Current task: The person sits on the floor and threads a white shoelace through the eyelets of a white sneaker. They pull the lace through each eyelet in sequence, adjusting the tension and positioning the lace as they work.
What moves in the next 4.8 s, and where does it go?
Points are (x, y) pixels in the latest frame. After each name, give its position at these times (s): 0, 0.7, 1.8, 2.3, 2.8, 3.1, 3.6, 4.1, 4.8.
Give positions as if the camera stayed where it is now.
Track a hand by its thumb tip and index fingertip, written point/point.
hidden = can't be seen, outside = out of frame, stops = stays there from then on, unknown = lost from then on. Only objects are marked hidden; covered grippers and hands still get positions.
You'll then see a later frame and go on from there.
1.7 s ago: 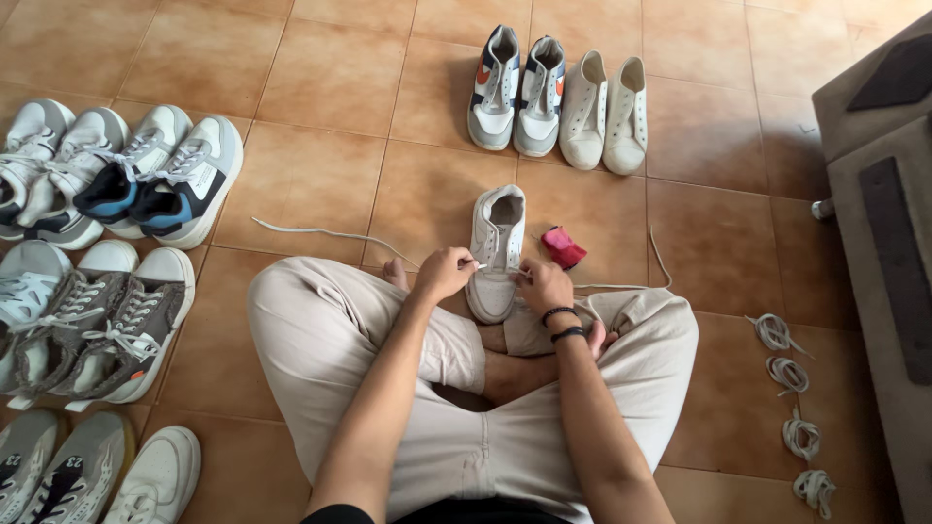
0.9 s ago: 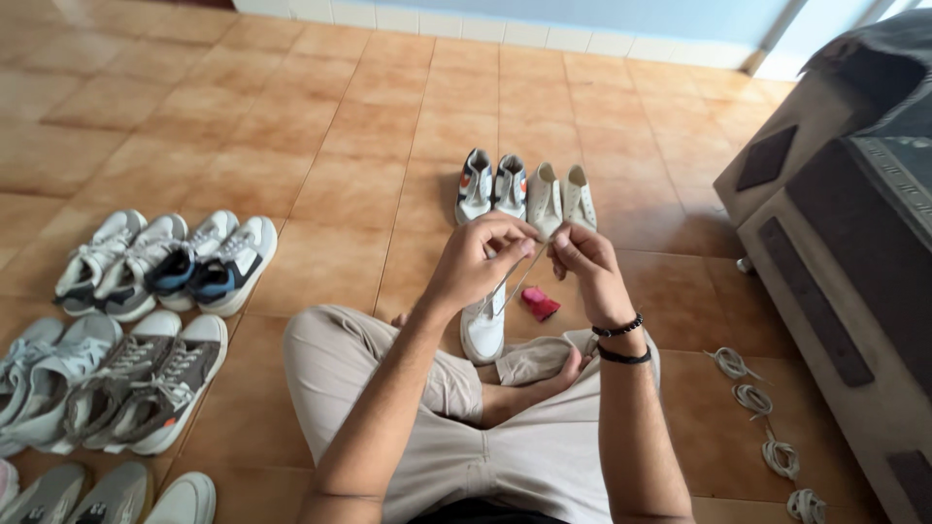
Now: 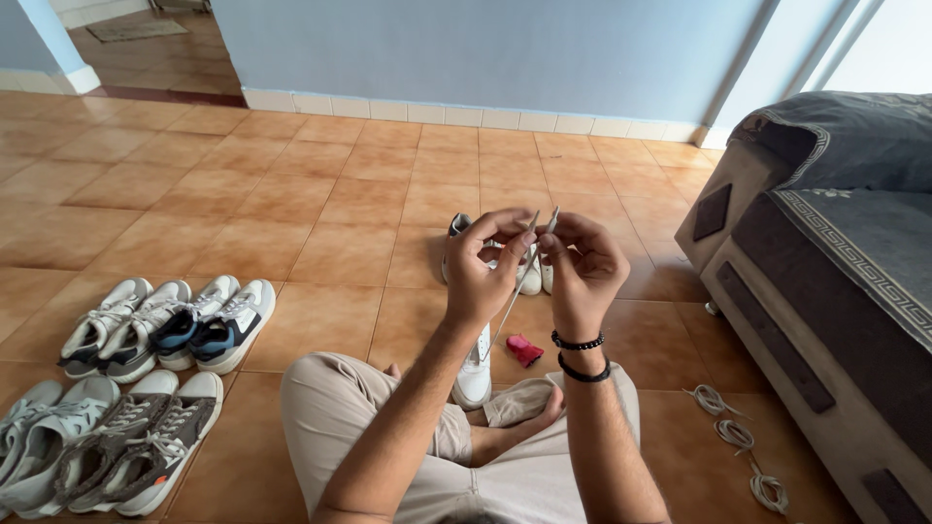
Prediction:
white shoelace: (517, 284) (511, 292) (467, 350) (461, 330) (457, 332) (457, 335) (458, 337) (458, 335) (466, 346)
left hand: (532, 231)/(530, 213) (530, 230)/(500, 190) (362, 310)/(358, 290) (464, 350)/(449, 337) (459, 351)/(450, 344) (460, 351)/(451, 344) (458, 350)/(453, 348) (441, 344)/(439, 343) (465, 355)/(454, 351)
right hand: (548, 237)/(559, 219) (541, 231)/(544, 230) (593, 303)/(587, 295) (473, 338)/(473, 334) (468, 345)/(466, 338) (466, 346)/(466, 342) (466, 348)/(466, 346) (464, 352)/(470, 350) (508, 359)/(515, 363)

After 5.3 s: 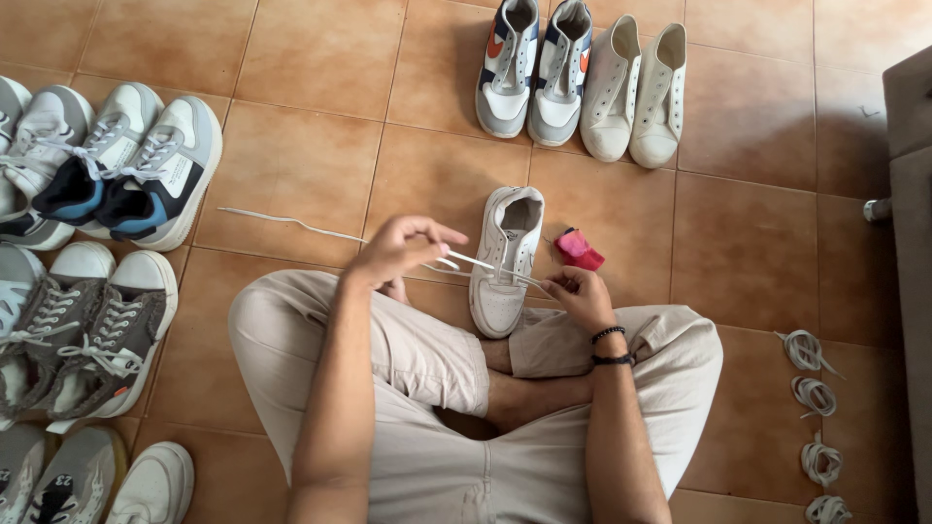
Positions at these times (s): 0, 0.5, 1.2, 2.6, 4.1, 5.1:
left hand: (439, 249)/(434, 253) (497, 267)/(486, 256) (486, 267)/(478, 270) (456, 254)/(450, 259) (492, 263)/(482, 256) (500, 271)/(490, 260)
right hand: (543, 284)/(551, 284) (560, 273)/(558, 268) (552, 279)/(555, 282) (542, 266)/(549, 264) (506, 292)/(507, 275) (528, 269)/(548, 249)

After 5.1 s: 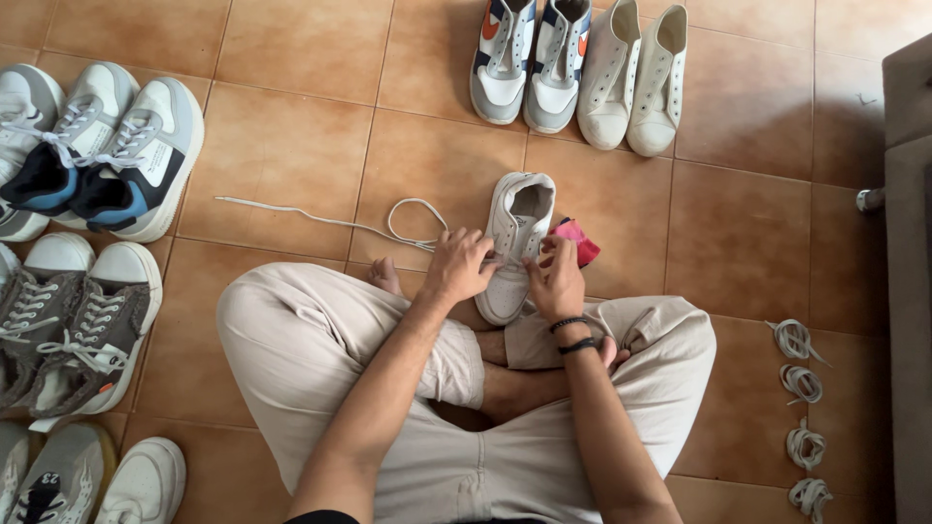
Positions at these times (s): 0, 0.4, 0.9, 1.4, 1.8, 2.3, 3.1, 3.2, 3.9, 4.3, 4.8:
white shoelace: (508, 262) (509, 261) (507, 265) (502, 273) (487, 274) (467, 261) (507, 259) (511, 259) (517, 260) stops
left hand: (496, 262)/(486, 250) (498, 264)/(487, 262) (497, 267)/(491, 264) (526, 280)/(522, 276) (498, 257)/(503, 255) (460, 240)/(466, 224) (511, 241)/(515, 236) (514, 251)/(515, 247) (516, 262)/(516, 254) stops
right hand: (525, 261)/(546, 240) (520, 266)/(549, 228) (541, 248)/(562, 230) (524, 273)/(528, 259) (480, 281)/(478, 281) (469, 296)/(469, 296) (552, 256)/(556, 247) (544, 254)/(561, 241) (534, 260)/(548, 228) (535, 260)/(547, 235) (531, 266)/(538, 262)

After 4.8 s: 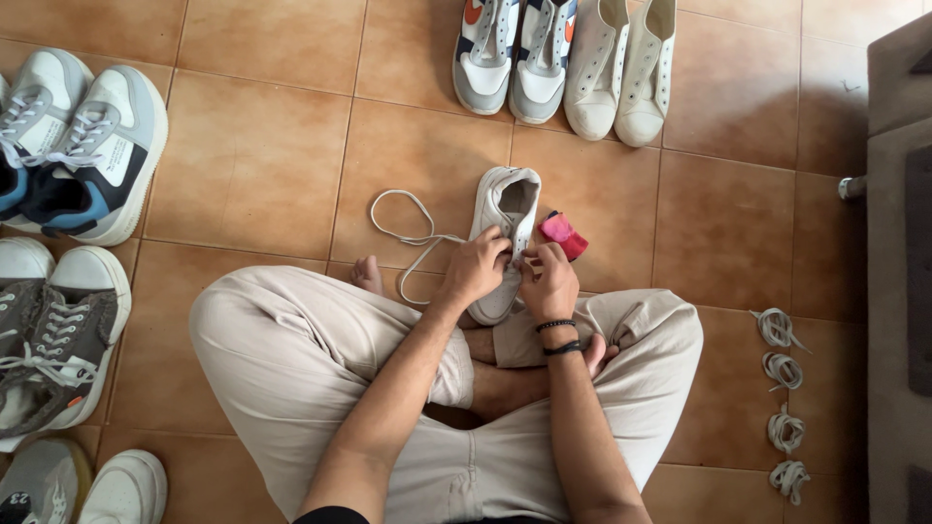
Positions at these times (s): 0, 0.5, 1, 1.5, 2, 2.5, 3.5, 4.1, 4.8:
left hand: (507, 258)/(508, 245) (508, 256)/(508, 250) (510, 257)/(509, 248) (503, 255)/(502, 251) (495, 245)/(493, 242) (498, 247)/(501, 234) (495, 245)/(494, 239) (499, 242)/(487, 237) (490, 241)/(482, 240)
right hand: (520, 260)/(528, 257) (539, 262)/(545, 264) (585, 248)/(596, 239) (568, 248)/(571, 252) (527, 258)/(540, 255) (564, 243)/(570, 246) (531, 252)/(543, 249) (522, 249)/(532, 243) (526, 246)/(538, 247)

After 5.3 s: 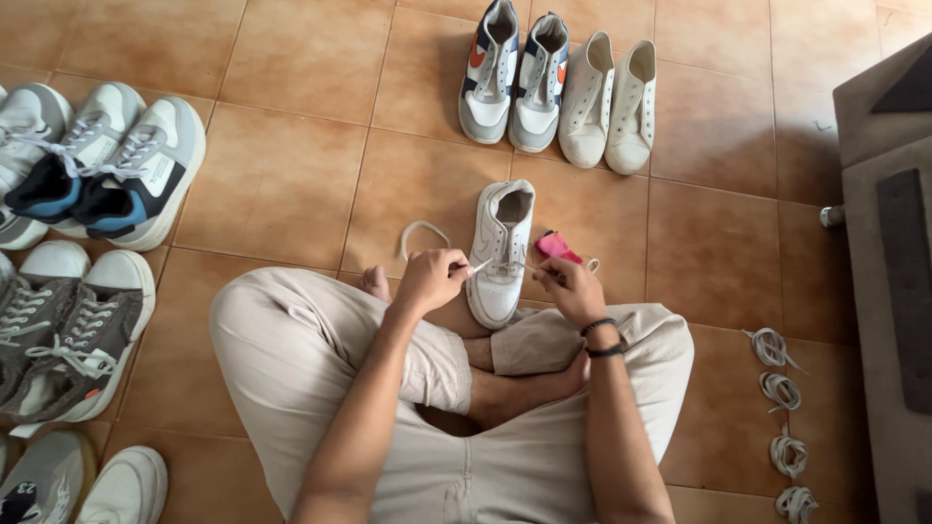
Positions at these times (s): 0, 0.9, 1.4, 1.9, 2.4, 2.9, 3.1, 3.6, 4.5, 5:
white shoelace: (502, 266) (595, 281) (623, 281) (646, 282) (634, 273) (638, 274) (596, 311) (506, 252) (499, 234) (498, 237)
white sneaker: (499, 253) (499, 253) (499, 253) (499, 253) (499, 253) (499, 253) (499, 253) (499, 253) (501, 228) (501, 229)
left hand: (472, 268)/(465, 271) (630, 290)/(635, 268) (694, 257)/(715, 221) (744, 241)/(736, 223) (706, 214)/(670, 180) (712, 210)/(673, 196) (638, 175)/(607, 162) (391, 216)/(395, 204) (498, 240)/(485, 229) (498, 241)/(489, 232)
right hand: (538, 274)/(542, 274) (676, 261)/(663, 271) (707, 244)/(726, 244) (748, 228)/(758, 218) (728, 221)/(729, 209) (746, 219)/(759, 235) (830, 238)/(828, 234) (604, 244)/(600, 231) (511, 234)/(514, 230) (509, 233)/(509, 228)

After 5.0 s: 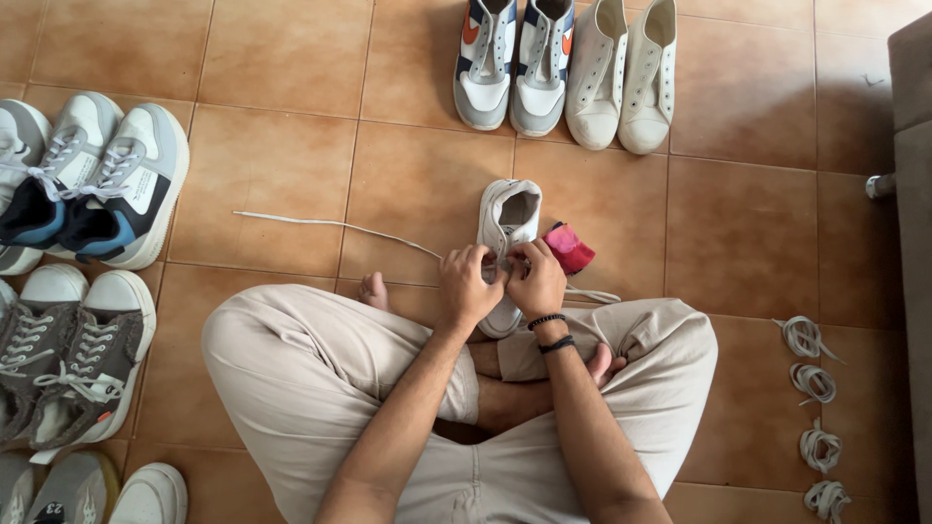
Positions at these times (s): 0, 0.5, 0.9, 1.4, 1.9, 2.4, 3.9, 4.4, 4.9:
white sneaker: (504, 255) (504, 259) (505, 261) (504, 264) stops
left hand: (501, 267)/(491, 258) (495, 266)/(490, 259) (493, 267)/(489, 262) (495, 263)/(489, 262) (417, 254)/(411, 254) (485, 270)/(475, 259) (500, 260)/(484, 251) (494, 264)/(483, 262) (488, 269)/(476, 262)
right hand: (512, 259)/(512, 255) (512, 261)/(512, 257) (513, 260)/(514, 257) (509, 260)/(509, 258) (507, 261)/(514, 257) (559, 284)/(562, 280) (522, 282)/(519, 263) (538, 253)/(539, 233) (527, 285)/(520, 272)

